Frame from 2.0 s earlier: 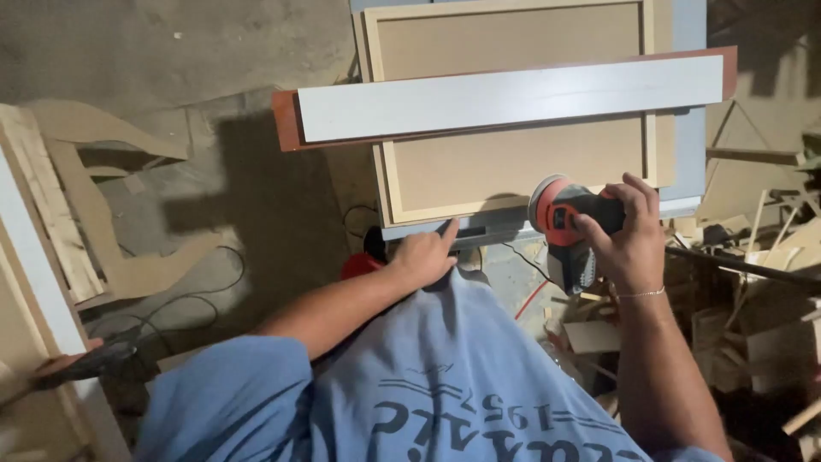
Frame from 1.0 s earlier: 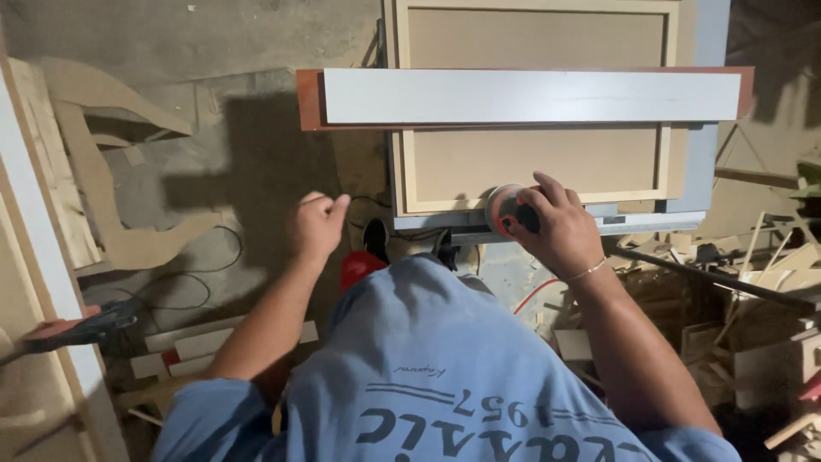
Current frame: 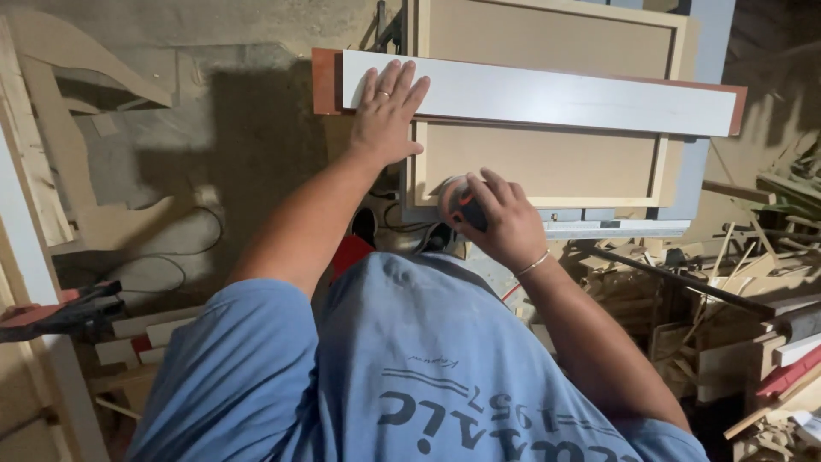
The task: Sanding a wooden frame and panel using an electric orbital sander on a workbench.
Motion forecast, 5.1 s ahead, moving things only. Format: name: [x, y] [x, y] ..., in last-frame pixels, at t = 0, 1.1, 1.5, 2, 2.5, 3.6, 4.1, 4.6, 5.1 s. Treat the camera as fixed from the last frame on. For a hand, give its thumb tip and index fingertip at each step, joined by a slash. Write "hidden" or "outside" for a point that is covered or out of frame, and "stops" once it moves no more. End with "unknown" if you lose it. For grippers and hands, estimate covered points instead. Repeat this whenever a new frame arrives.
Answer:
orange and black orbital sander: [464, 205] [465, 207] [463, 210] [424, 179] [424, 197] [453, 212] [424, 179] [425, 200] [486, 203]
left hand: [421, 152]/[427, 77] [424, 141]/[428, 63] [431, 135]/[428, 55] stops
right hand: [460, 224]/[470, 176] [464, 224]/[472, 174] [470, 232]/[467, 179] [422, 198]/[427, 144] [420, 217]/[426, 168] [457, 235]/[459, 184] [420, 200]/[427, 143] [425, 218]/[428, 170] [487, 223]/[501, 174]

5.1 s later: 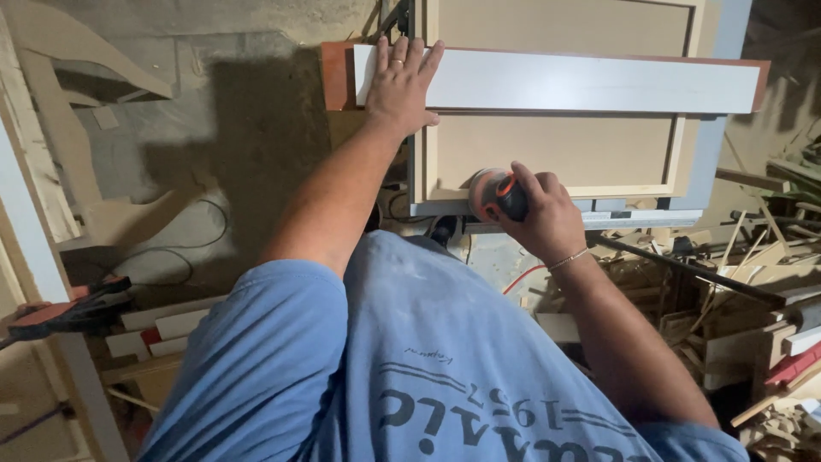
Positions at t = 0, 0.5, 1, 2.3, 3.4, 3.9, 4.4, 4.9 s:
orange and black orbital sander: [499, 196] [448, 202] [436, 178] [485, 199] [573, 193] [502, 196] [563, 194] [619, 192]
left hand: [440, 122]/[441, 42] [438, 121]/[440, 42] [436, 120]/[439, 41] [476, 169]/[477, 122] [463, 208]/[471, 166] [458, 220]/[468, 163] [460, 213]/[468, 163] [460, 209]/[467, 163]
right hand: [500, 216]/[515, 166] [445, 223]/[448, 170] [427, 197]/[439, 142] [475, 226]/[498, 168] [561, 210]/[602, 166] [494, 228]/[518, 176] [549, 212]/[588, 173] [613, 206]/[658, 169]

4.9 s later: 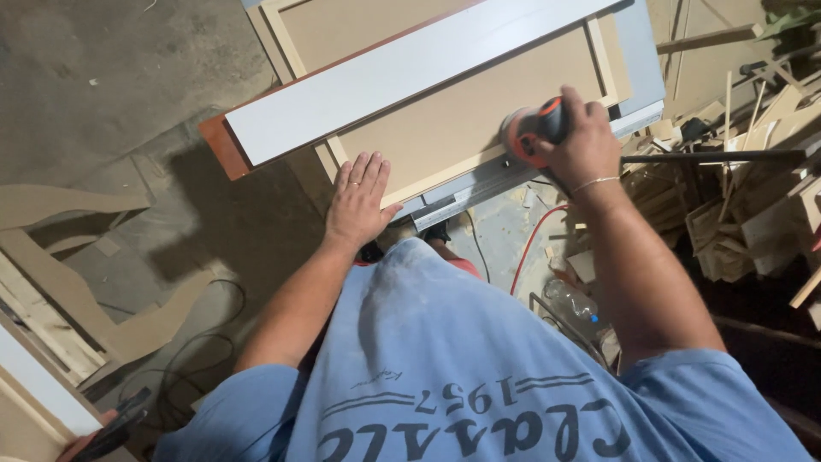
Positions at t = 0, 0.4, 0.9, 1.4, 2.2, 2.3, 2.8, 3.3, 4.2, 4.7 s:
orange and black orbital sander: [536, 131] [563, 129] [473, 163] [430, 185] [532, 133] [543, 129] [523, 143] [437, 187] [552, 130] [534, 141]
right hand: [536, 148]/[563, 91] [560, 135]/[590, 81] [467, 189]/[486, 128] [426, 212]/[433, 151] [534, 148]/[560, 89] [541, 139]/[574, 82] [520, 161]/[547, 105] [436, 215]/[441, 158] [547, 141]/[580, 89] [529, 153]/[556, 95]

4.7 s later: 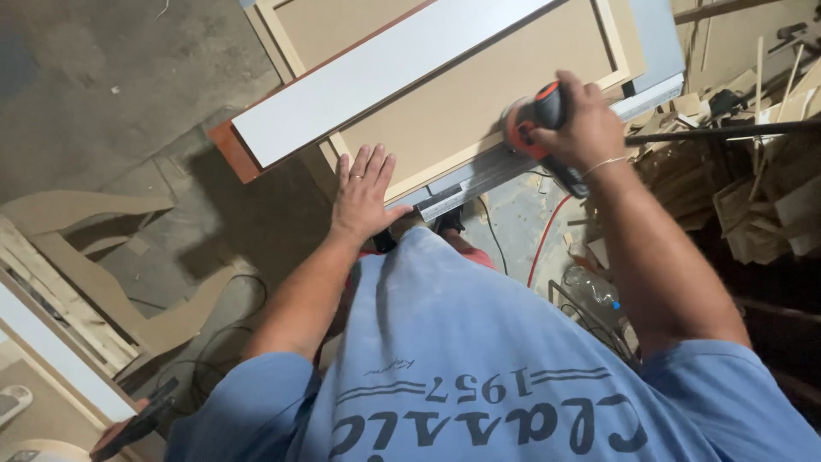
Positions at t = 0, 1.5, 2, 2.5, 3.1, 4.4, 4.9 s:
orange and black orbital sander: [538, 123] [591, 104] [497, 139] [413, 178] [371, 203] [351, 197] [407, 177]
left hand: [412, 209]/[392, 155] [412, 214]/[388, 152] [413, 217]/[390, 155] [376, 186]/[376, 149] [348, 173]/[354, 152] [344, 180]/[344, 142] [359, 172]/[354, 148]
right hand: [533, 136]/[559, 73] [595, 106]/[630, 49] [494, 156]/[514, 95] [413, 203]/[412, 141] [394, 229]/[362, 176] [365, 221]/[342, 165] [419, 200]/[409, 138]

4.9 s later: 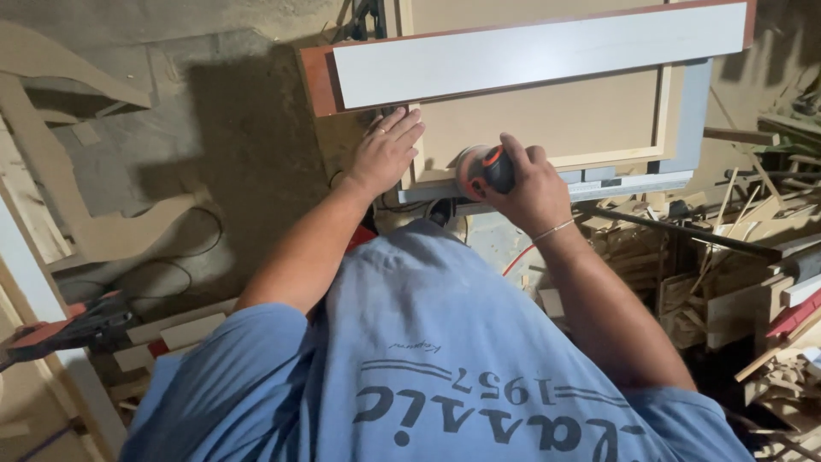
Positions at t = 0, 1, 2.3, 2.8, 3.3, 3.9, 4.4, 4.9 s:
orange and black orbital sander: [486, 172] [494, 174] [577, 155] [560, 156] [596, 155] [586, 157] [625, 153] [628, 154]
left hand: [415, 150]/[423, 126] [424, 166]/[423, 125] [474, 193]/[470, 138] [472, 192]/[468, 136] [508, 190]/[504, 129] [513, 175]/[519, 133] [524, 173]/[520, 130] [522, 175]/[519, 133]
right hand: [488, 196]/[504, 137] [492, 196]/[513, 142] [572, 176]/[605, 128] [549, 177]/[580, 129] [584, 174]/[616, 128] [575, 180]/[606, 125] [614, 172]/[651, 121] [620, 172]/[657, 122]

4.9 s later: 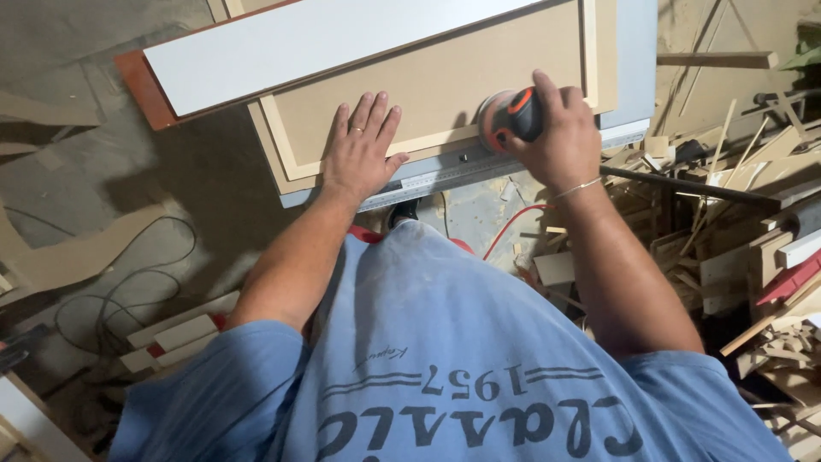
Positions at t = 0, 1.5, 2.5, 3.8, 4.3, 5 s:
orange and black orbital sander: [512, 118] [542, 114] [510, 122] [490, 129] [568, 107] [545, 119]
left hand: [408, 156]/[397, 107] [408, 156]/[397, 107] [407, 156]/[397, 107] [407, 158]/[396, 111] [408, 155]/[398, 106] [341, 178]/[311, 129]
right hand: [508, 141]/[538, 74] [538, 129]/[578, 66] [490, 138]/[529, 83] [473, 154]/[498, 90] [558, 120]/[604, 65] [545, 124]/[581, 63]

